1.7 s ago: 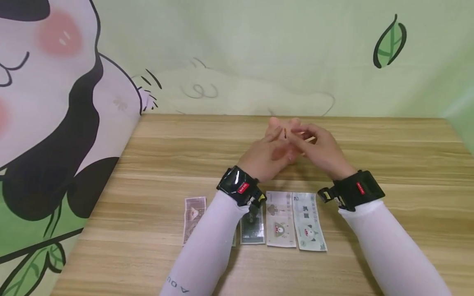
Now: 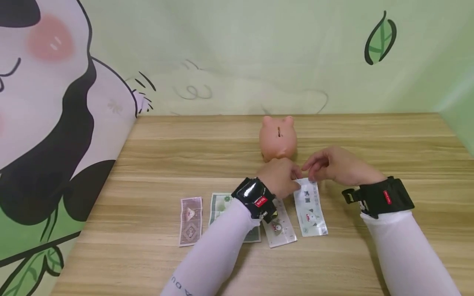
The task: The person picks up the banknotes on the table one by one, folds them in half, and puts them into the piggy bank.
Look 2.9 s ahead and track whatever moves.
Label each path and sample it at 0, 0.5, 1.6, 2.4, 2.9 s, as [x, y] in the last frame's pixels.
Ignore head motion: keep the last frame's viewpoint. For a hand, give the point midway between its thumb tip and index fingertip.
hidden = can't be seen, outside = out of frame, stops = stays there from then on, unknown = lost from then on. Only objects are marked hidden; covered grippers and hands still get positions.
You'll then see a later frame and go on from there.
pale blue-green cartoon banknote: [310, 207] [296, 173] [269, 140] [269, 137] [270, 136]
left hand: [293, 179] [283, 156] [253, 136] stops
right hand: [299, 172] [289, 136] [271, 140] [274, 137] [276, 134]

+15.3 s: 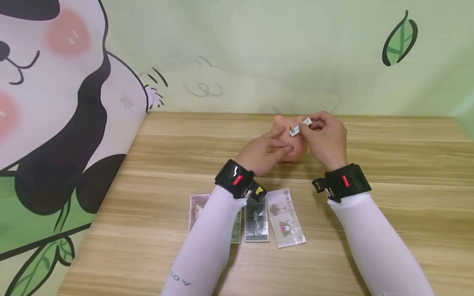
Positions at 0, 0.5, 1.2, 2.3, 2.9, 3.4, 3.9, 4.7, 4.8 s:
left hand: [284, 149] [284, 149] [283, 150] [283, 150] [283, 150] [276, 150] [271, 153] [272, 169] [274, 172]
right hand: [295, 125] [281, 125] [284, 124] [287, 125] [286, 130] [281, 147] [273, 186] [276, 188] [277, 187]

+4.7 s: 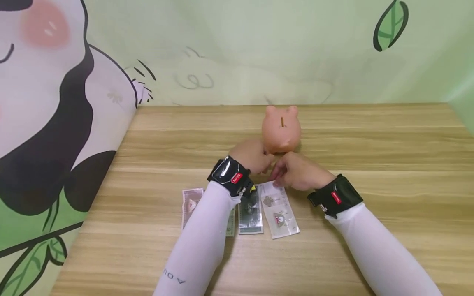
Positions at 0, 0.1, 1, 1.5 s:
pale pink cartoon banknote: [278, 210] [277, 209] [286, 179] [280, 155]
left hand: [264, 162] [266, 164] [272, 152] [268, 127]
right hand: [268, 181] [270, 179] [281, 152] [282, 146]

